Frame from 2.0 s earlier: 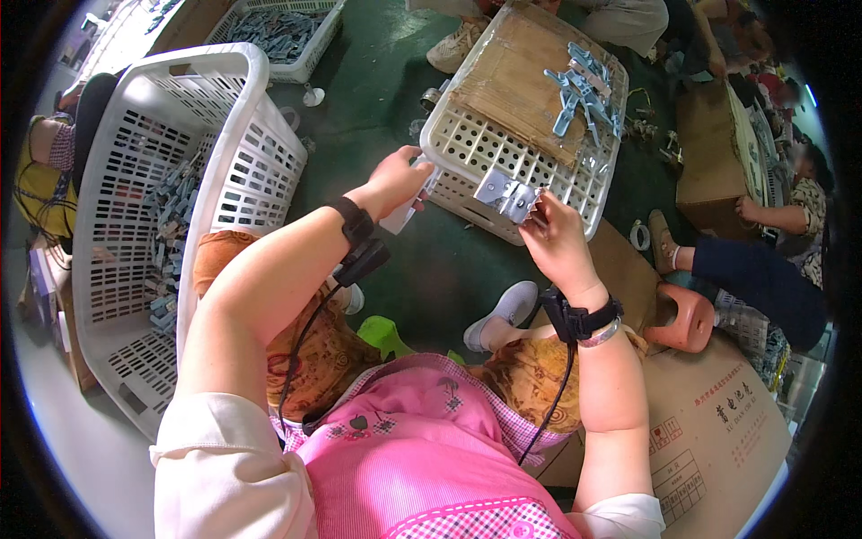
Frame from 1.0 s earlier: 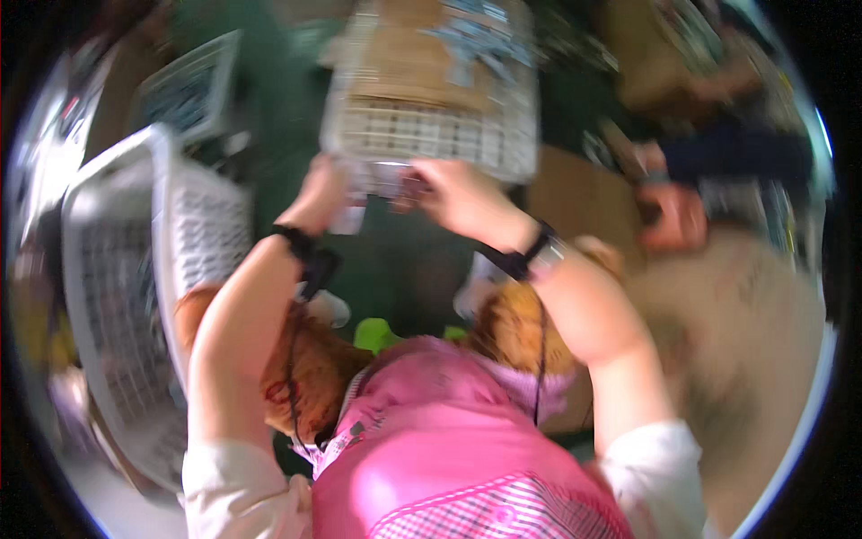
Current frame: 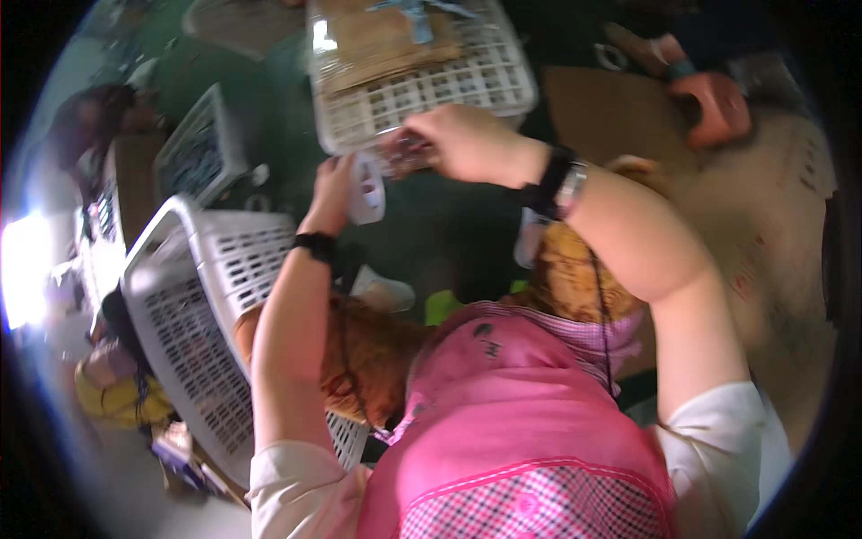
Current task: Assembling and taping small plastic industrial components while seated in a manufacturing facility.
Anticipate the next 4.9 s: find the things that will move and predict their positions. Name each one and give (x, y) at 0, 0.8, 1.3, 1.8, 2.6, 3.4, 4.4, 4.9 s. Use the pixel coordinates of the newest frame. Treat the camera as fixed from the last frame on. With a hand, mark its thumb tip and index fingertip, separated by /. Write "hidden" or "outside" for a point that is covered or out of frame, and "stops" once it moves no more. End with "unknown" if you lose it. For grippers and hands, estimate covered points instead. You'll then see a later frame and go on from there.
bunch of metal brackets: (407, 151) (402, 119) (435, 125) (473, 126) (469, 172) (521, 133) (490, 183) (494, 192)
left hand: (354, 154)/(356, 157) (639, 281)/(644, 259) (726, 405)/(720, 371) (240, 331)/(200, 325) (271, 351)/(263, 352) (269, 358)/(260, 355) (267, 361)/(252, 364) (240, 295)/(206, 295)
right hand: (427, 150)/(406, 140) (426, 114)/(418, 107) (453, 128)/(446, 117) (493, 131)/(481, 122) (484, 180)/(478, 168) (500, 149)/(497, 144) (477, 189)/(475, 190) (487, 212)/(490, 215)

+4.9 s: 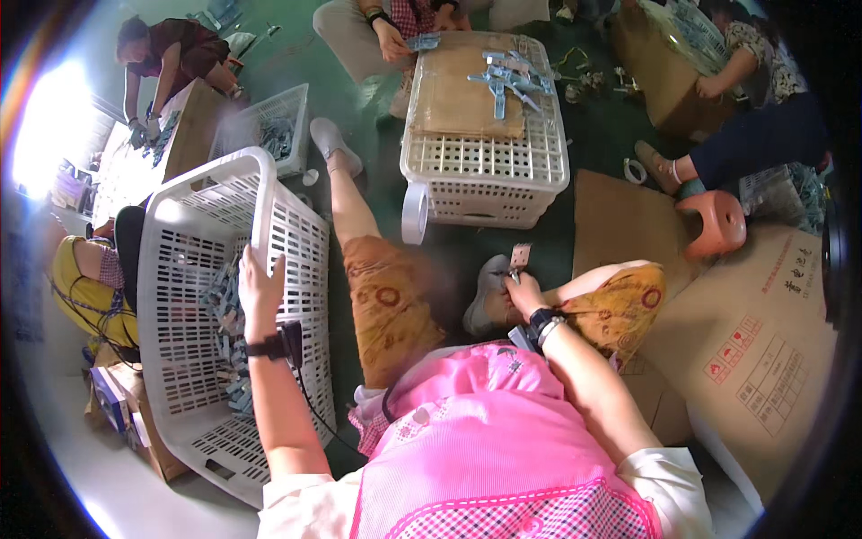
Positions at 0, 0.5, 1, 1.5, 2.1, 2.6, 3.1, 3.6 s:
left hand: (279, 257)/(247, 242) (271, 218)/(256, 224) (273, 222)/(271, 223) (278, 213)/(276, 218) stops

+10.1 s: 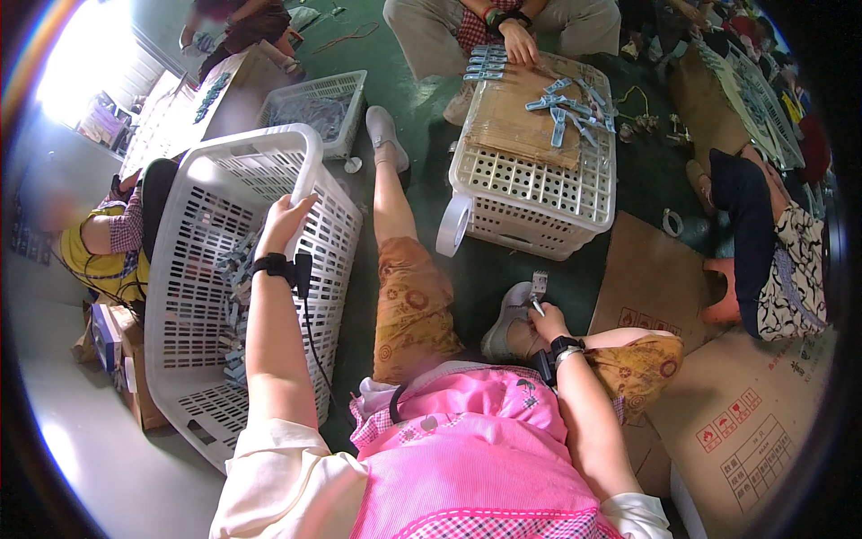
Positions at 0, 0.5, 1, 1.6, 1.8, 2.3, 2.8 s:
bunch of metal brackets: (539, 288) (545, 285) (553, 278) (550, 272) (550, 272) (548, 281) (576, 232)
left hand: (315, 197)/(307, 201) (314, 196)/(302, 203) (314, 194)/(297, 201) (313, 210)/(296, 206) (315, 209)/(297, 204) (312, 204)/(296, 198) (316, 191)/(296, 167)
right hand: (531, 309)/(535, 313) (538, 306)/(540, 309) (543, 298)/(546, 301) (543, 292)/(544, 292) (542, 293)/(544, 293) (539, 300)/(542, 303) (564, 252)/(552, 256)

